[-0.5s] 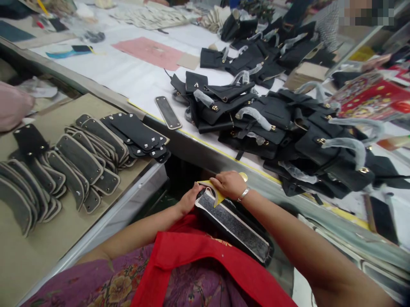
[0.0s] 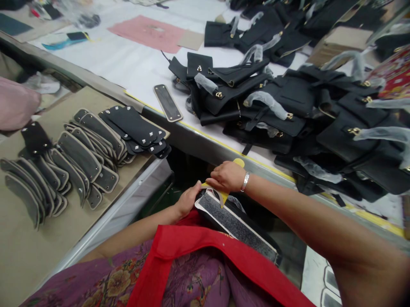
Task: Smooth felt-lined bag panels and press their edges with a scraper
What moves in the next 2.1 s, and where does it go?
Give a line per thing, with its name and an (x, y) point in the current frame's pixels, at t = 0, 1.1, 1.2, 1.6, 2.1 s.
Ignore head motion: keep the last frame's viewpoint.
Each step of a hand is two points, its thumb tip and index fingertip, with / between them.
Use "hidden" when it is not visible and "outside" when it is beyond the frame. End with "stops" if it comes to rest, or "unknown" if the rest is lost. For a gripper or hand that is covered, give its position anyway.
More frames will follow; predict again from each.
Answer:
yellow plastic scraper: (224, 188) (226, 205) (227, 207) (232, 216) (247, 253)
black bag with felt-lined panel: (236, 226) (239, 225) (240, 225) (239, 230) (225, 218)
left hand: (199, 182)/(209, 190) (214, 188)/(218, 188) (216, 189)/(219, 188) (218, 196)/(219, 192) (195, 185)/(204, 184)
right hand: (207, 181)/(216, 182) (215, 188)/(223, 195) (217, 188)/(226, 197) (221, 195)/(230, 205) (239, 245)/(237, 242)

